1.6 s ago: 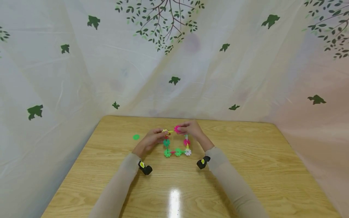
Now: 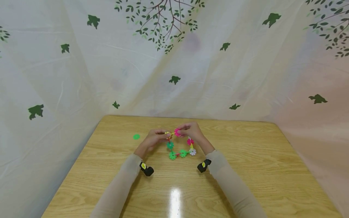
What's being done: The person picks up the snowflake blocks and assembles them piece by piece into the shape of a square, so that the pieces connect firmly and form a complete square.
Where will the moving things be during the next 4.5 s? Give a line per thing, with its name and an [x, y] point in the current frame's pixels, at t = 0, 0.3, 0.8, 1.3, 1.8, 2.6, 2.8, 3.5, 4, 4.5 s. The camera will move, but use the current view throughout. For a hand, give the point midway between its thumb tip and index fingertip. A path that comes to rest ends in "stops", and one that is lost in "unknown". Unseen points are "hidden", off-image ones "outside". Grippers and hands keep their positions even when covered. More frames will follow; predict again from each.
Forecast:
multicolored snowflake block square frame: [181, 145] [181, 146] [180, 147] [179, 149] [178, 153] [173, 159] [173, 161] stops
pink snowflake block: [178, 132] [178, 133] [178, 134] [177, 137] [177, 140] [171, 146] [171, 148] stops
left hand: [171, 134] [171, 134] [171, 134] [170, 138] [170, 141] [165, 147] [164, 148] stops
right hand: [178, 130] [178, 131] [178, 132] [177, 136] [178, 137] [164, 129] [157, 127] [144, 133] [137, 135] [142, 139]

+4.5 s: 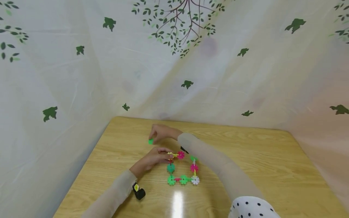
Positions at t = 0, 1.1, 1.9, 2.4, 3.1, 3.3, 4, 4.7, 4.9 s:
multicolored snowflake block square frame: [183, 168] [183, 169] [182, 168] [182, 165] [181, 160] [182, 159] [183, 157] stops
pink snowflake block: [181, 155] [181, 155] [181, 155] [179, 152] [180, 146] [180, 146] [181, 144] stops
green snowflake block: [151, 142] [164, 141] [180, 140] [186, 141] [187, 144] stops
left hand: [173, 155] [173, 155] [175, 153] [176, 150] [176, 145] [177, 144] [178, 143] stops
right hand: [152, 142] [163, 139] [180, 137] [185, 139] [188, 143] stops

